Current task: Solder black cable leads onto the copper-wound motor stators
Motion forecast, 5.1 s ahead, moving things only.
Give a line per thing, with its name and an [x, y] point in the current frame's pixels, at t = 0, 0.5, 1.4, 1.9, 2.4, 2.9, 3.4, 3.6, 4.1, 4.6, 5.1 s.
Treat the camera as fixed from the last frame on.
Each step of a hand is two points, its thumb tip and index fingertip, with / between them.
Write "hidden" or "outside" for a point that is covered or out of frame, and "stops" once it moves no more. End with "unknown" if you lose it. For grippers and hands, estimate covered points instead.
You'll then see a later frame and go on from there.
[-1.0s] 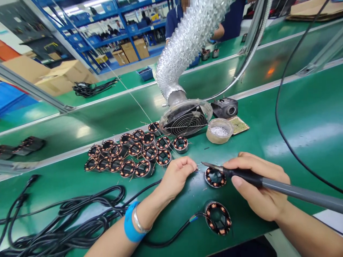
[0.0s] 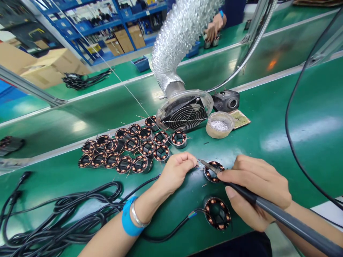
soldering iron: [264, 204] [270, 201] [233, 183] [240, 182] [235, 181] [235, 175] [299, 189] [295, 187] [290, 195] [298, 213] [299, 211]
black power cable: [75, 210] [75, 210] [72, 212] [71, 213] [71, 211] [76, 209] [75, 213] [77, 212] [83, 209] [85, 208] [86, 208]
left hand: [198, 161]/[196, 167] [197, 162]/[196, 167] [202, 164]/[193, 174] stops
right hand: [231, 185]/[219, 181] [233, 183]/[224, 178] [206, 165]/[197, 166] [209, 166]/[199, 163] [208, 169]/[200, 163] [211, 164]/[204, 155] [249, 176]/[241, 166] [251, 176]/[243, 169] [246, 184]/[238, 177] [252, 195]/[242, 184] [252, 194]/[243, 183]

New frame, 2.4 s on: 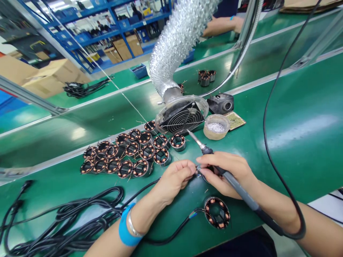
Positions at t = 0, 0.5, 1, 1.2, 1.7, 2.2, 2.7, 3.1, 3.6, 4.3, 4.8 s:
soldering iron: [232, 180] [232, 174] [288, 184] [286, 182] [281, 190] [287, 205] [288, 203] [239, 189] [236, 198] [239, 195] [242, 191]
black power cable: [78, 213] [82, 211] [81, 215] [83, 215] [88, 211] [90, 211] [91, 210] [85, 213] [74, 222] [82, 227] [87, 225]
left hand: [199, 168]/[193, 174] [200, 167]/[193, 174] [198, 166]/[194, 173] [198, 166]/[194, 174] [199, 166]/[195, 174] [201, 166]/[194, 175] [200, 166]/[195, 175] [200, 167]/[193, 179] [204, 170]/[194, 181] [204, 174]/[195, 182] [206, 169]/[197, 180]
right hand: [206, 169]/[198, 164] [209, 165]/[202, 156] [244, 174]/[235, 165] [246, 174]/[238, 168] [241, 181]/[233, 175] [247, 192]/[236, 182] [247, 191]/[237, 180] [215, 171]/[207, 168] [212, 177]/[203, 177] [213, 185]/[208, 176] [216, 175]/[212, 168]

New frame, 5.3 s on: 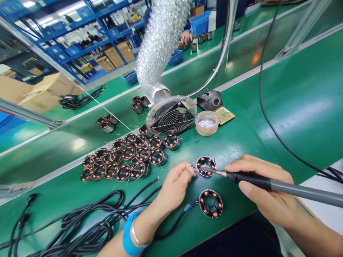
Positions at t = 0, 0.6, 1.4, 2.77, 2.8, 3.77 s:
soldering iron: [278, 186] [275, 188] [280, 204] [220, 174] [221, 173] [220, 170]
black power cable: [86, 225] [86, 225] [85, 225] [75, 229] [75, 228] [73, 231]
left hand: [196, 167]/[192, 177] [196, 167]/[193, 177] [196, 168]/[193, 178] [200, 169]/[195, 174] [201, 169]/[195, 173] [190, 160]/[190, 172]
right hand: [240, 179]/[227, 172] [240, 181]/[228, 176] [241, 190]/[227, 181] [204, 168]/[195, 167] [204, 168]/[195, 167] [201, 168]/[194, 160]

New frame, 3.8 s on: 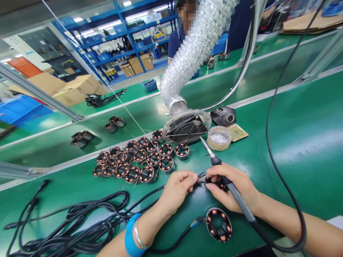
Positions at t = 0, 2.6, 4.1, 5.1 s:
soldering iron: [233, 189] hidden hidden [238, 228]
copper-wound stator: [216, 183] hidden [138, 118] [138, 118]
copper-wound stator: [219, 224] hidden [149, 115] [149, 115]
black power cable: [88, 223] outside [43, 154] [43, 154]
black power cable: [85, 241] outside [57, 144] [57, 144]
copper-wound stator: [182, 151] hidden hidden [213, 217]
copper-wound stator: hidden [98, 175] [80, 191] [191, 177]
left hand: [202, 173]/[199, 185] outside [80, 189]/[82, 189] [187, 189]/[192, 194]

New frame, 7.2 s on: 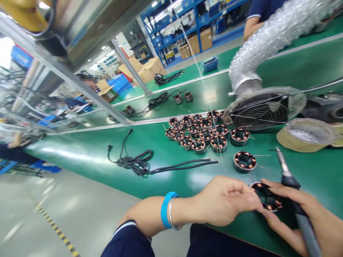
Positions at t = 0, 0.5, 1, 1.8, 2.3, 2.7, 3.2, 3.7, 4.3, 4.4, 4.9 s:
soldering iron: hidden hidden [318, 217] [302, 215] [278, 215] [296, 208] [301, 215] outside outside outside outside
black power cable: [137, 163] [137, 166] [136, 163] [150, 163] [143, 161] [144, 163] [148, 160] stops
copper-wound stator: hidden hidden [273, 194] [277, 193] [262, 193] [266, 188] [268, 187] [278, 189] stops
left hand: [265, 203]/[259, 217] [195, 168]/[192, 169] [199, 175]/[190, 176] [256, 177]/[248, 188] [244, 172]/[235, 183] [248, 182]/[247, 188] [256, 176]/[246, 186] [244, 172]/[242, 182] [246, 174]/[240, 184] stops

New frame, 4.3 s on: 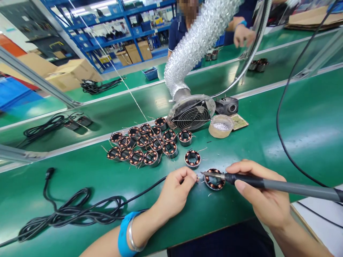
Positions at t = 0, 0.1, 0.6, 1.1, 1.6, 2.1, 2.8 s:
soldering iron: [271, 186] [271, 186] [268, 194] [267, 215] [275, 216] [237, 190] [269, 193]
copper-wound stator: [215, 179] [215, 179] [215, 179] [215, 179] [215, 179] [215, 178] [221, 183]
left hand: [196, 173]/[195, 184] [196, 173]/[195, 184] [197, 174]/[195, 185] [197, 174]/[195, 186] [198, 174]/[195, 186] [194, 170]/[197, 178] [190, 163]/[194, 168]
right hand: [235, 177]/[228, 174] [235, 177]/[228, 174] [234, 184]/[228, 179] [236, 197]/[224, 190] [238, 198]/[228, 191] [212, 179]/[209, 163] [237, 175]/[230, 161]

